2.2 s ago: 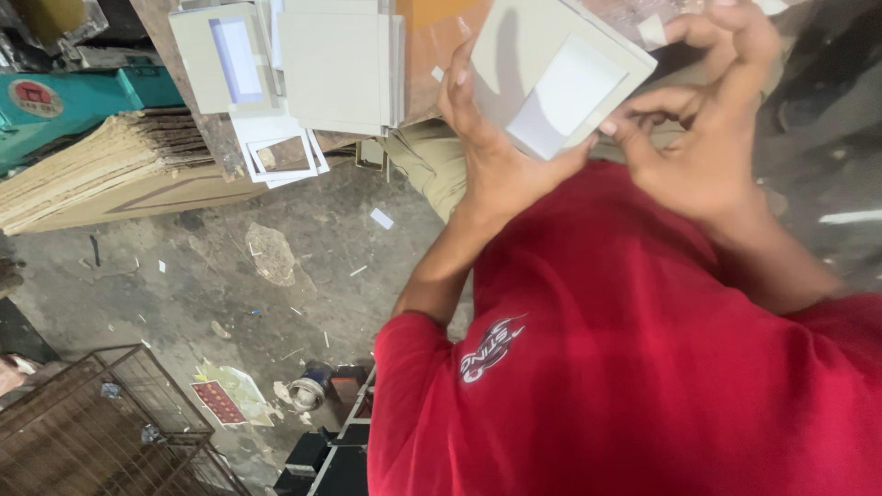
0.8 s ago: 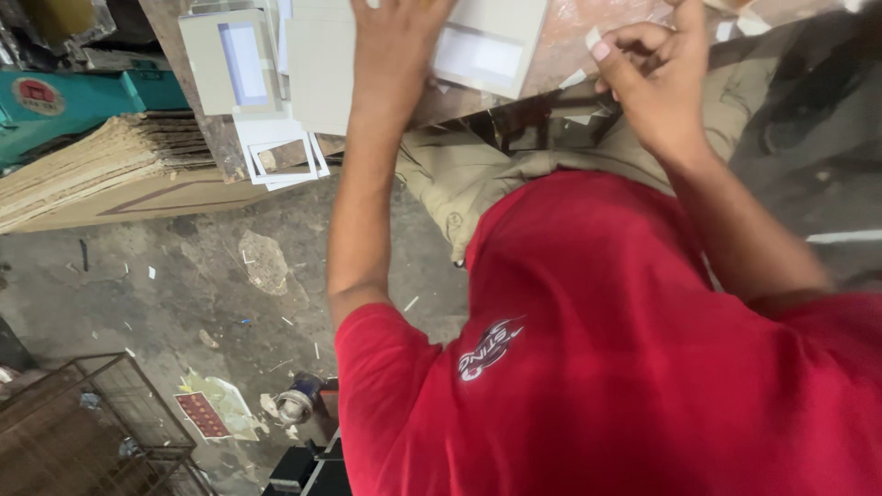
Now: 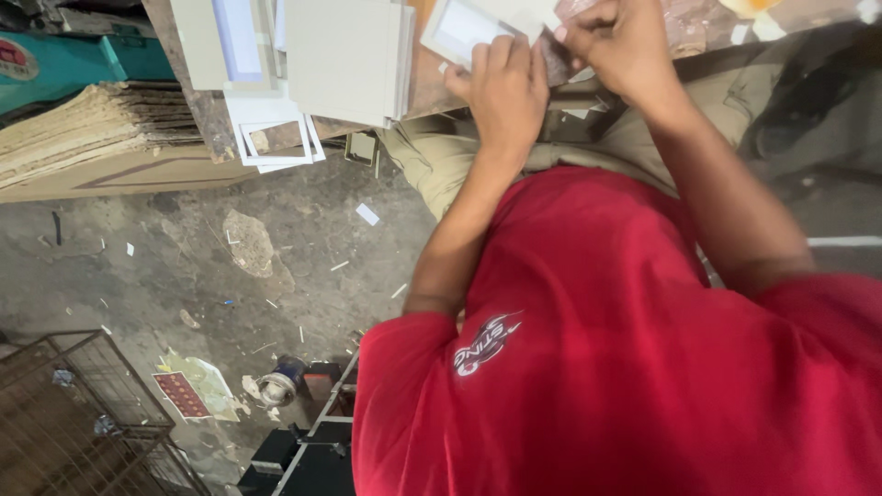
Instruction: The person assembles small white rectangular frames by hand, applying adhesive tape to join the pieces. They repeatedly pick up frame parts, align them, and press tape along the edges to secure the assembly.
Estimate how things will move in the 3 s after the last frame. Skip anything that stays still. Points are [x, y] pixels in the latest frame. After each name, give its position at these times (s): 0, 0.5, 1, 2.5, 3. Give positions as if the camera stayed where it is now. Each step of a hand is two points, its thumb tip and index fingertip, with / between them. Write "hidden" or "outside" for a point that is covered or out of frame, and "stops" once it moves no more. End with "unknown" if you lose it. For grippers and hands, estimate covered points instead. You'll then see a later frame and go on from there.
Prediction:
folded cardboard box with window: [489, 21] [485, 22] [486, 22] [509, 11] [512, 9]
small piece of white tape: [553, 22] [535, 29] [526, 24] [538, 40] [539, 34]
left hand: [539, 45]/[530, 45] [531, 47]/[520, 36] [533, 48]/[522, 36] [530, 49]/outside [529, 50]/outside
right hand: [562, 27]/[566, 31] [546, 30]/[550, 36] [537, 23]/[554, 33] [542, 35]/outside [546, 31]/outside

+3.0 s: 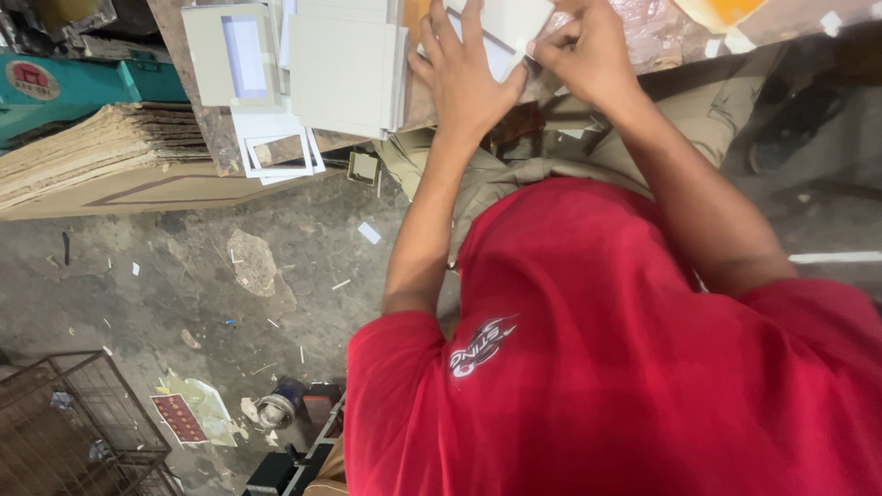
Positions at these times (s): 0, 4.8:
folded cardboard box with window: [502, 25] [510, 43]

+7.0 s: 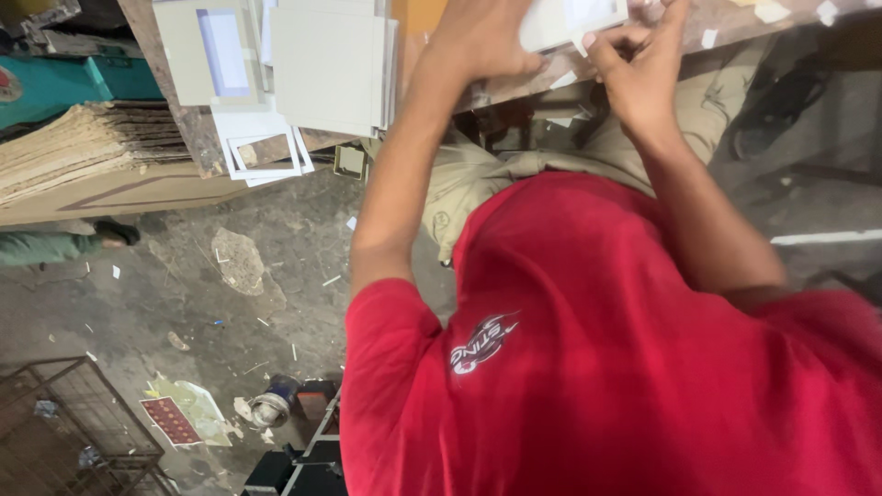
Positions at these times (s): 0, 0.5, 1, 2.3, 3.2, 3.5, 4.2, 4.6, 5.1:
folded cardboard box with window: hidden [557, 23] [557, 26] [558, 5] [562, 15] outside outside outside outside
small piece of white tape: hidden hidden hidden hidden outside outside outside [560, 20] [557, 29]
right hand: [595, 42]/outside [586, 40]/outside [573, 38]/[619, 0] [585, 35]/outside [573, 61]/outside [596, 2]/outside [598, 10]/[596, 11] [569, 30]/[562, 36] [563, 23]/[569, 36]

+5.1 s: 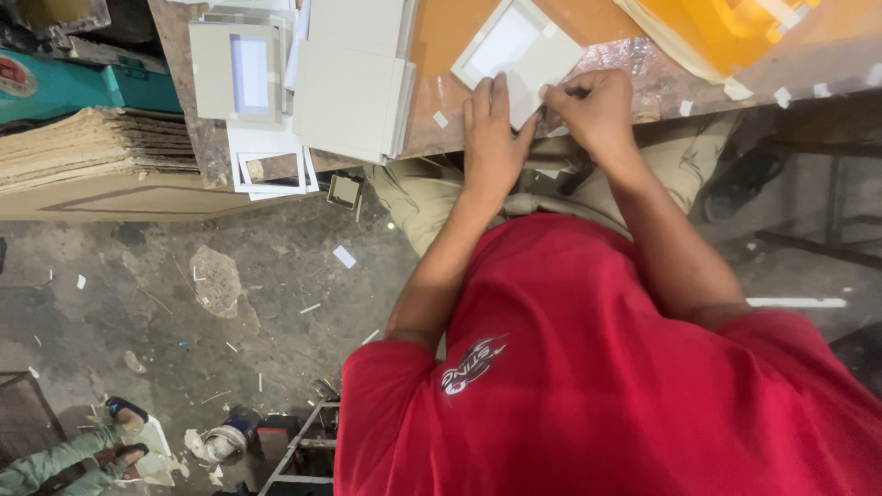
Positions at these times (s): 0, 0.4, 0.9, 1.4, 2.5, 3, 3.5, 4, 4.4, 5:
folded cardboard box with window: [518, 58] [528, 56] [529, 48] [560, 75] hidden hidden hidden hidden hidden hidden
flat white and grey cardboard blank with window: [353, 55] [353, 55] [353, 55] [353, 55] [353, 55] [360, 52] [368, 48] [349, 50] [311, 23] [482, 53]
small piece of white tape: [543, 91] [539, 86] [547, 84] [569, 123] hidden hidden hidden hidden hidden hidden
left hand: [534, 118]/[500, 74] [536, 115]/[510, 44] [539, 105]/[503, 20] [562, 149]/[503, 48] unknown
right hand: [549, 86]/[553, 98] [544, 83]/[555, 102] [553, 84]/[554, 93] [564, 114]/[567, 101] [787, 26]/[777, 31] [794, 32]/[786, 37] [783, 39]/[785, 32] [782, 60]/[785, 50] [807, 48]/[866, 24] [799, 65]/[832, 62]

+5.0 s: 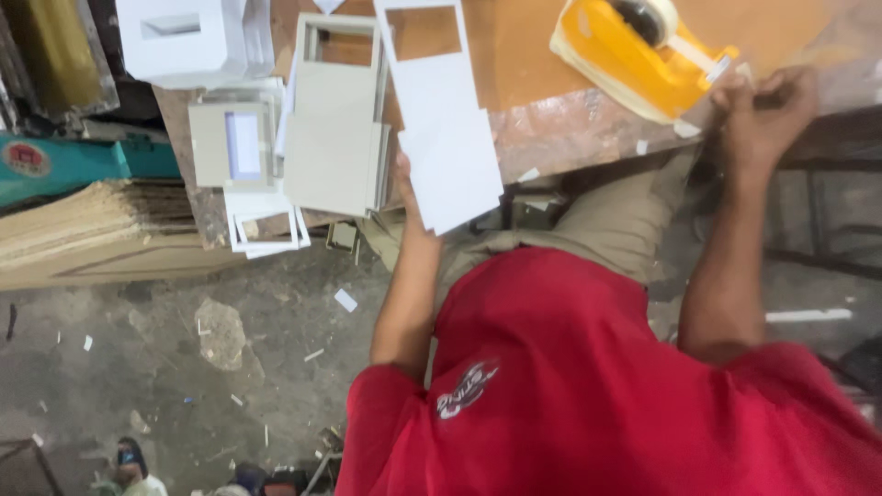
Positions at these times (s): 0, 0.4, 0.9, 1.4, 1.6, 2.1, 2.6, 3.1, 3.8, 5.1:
flat white and grey cardboard blank with window: [441, 113] [475, 104] [450, 108] [474, 180] [487, 169] [499, 171] [470, 184] [465, 184] [464, 161] [485, 157]
small piece of white tape: [744, 73] [632, 105] [554, 108] [563, 88] [570, 114] [578, 156] [569, 174] [569, 176] [546, 119] [489, 65]
left hand: [401, 157]/[442, 125] [444, 153]/[453, 121] [459, 160]/[428, 137] [478, 139]/[484, 127] [473, 146]/[482, 130] [498, 174]/[507, 154] [497, 189]/[508, 168] [511, 199]/[513, 170] [461, 166]/[465, 145] [489, 74]/[483, 80]
right hand: [743, 95]/[772, 91] [596, 152]/[611, 135] [541, 133]/[538, 121] [555, 116]/[570, 81] [582, 122]/[597, 85] [589, 150]/[597, 114] [580, 167]/[595, 123] [574, 171]/[593, 127] [584, 163]/[607, 118] [525, 89]/[527, 88]

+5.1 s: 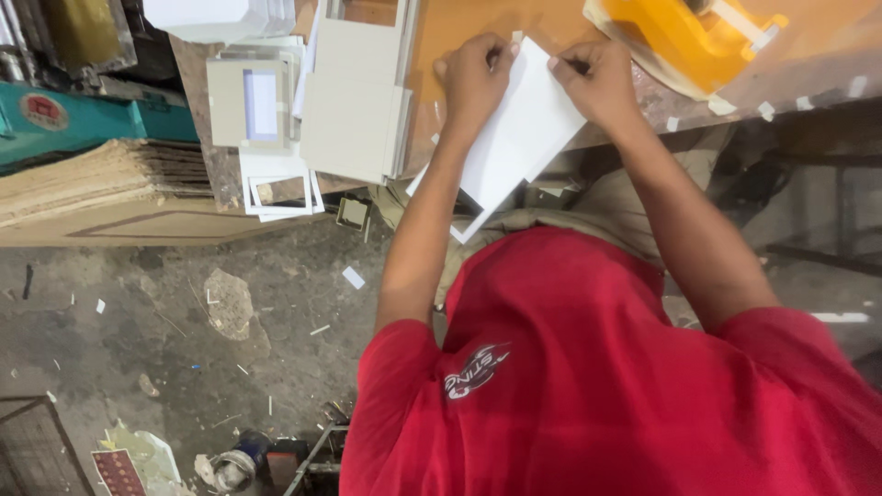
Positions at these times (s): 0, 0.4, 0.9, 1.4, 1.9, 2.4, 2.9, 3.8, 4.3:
flat white and grey cardboard blank with window: [507, 135] [501, 149] [498, 151] [500, 155] [500, 157] [502, 168] stops
small piece of white tape: [517, 37] [516, 44] [512, 51] [512, 58] [516, 59] hidden hidden hidden hidden
left hand: [516, 46]/[509, 53] [515, 42]/[507, 49] [499, 58]/[499, 61] [499, 82]/[503, 65] [500, 84]/[505, 65] [504, 83]/[511, 65] [503, 78]/[507, 72] [503, 81]/[514, 74] [503, 88]/[514, 74]
right hand: [553, 64]/[555, 64] [544, 80]/[547, 76] [541, 86]/[544, 80] [537, 96]/[538, 89] [538, 99]/[536, 92] stops

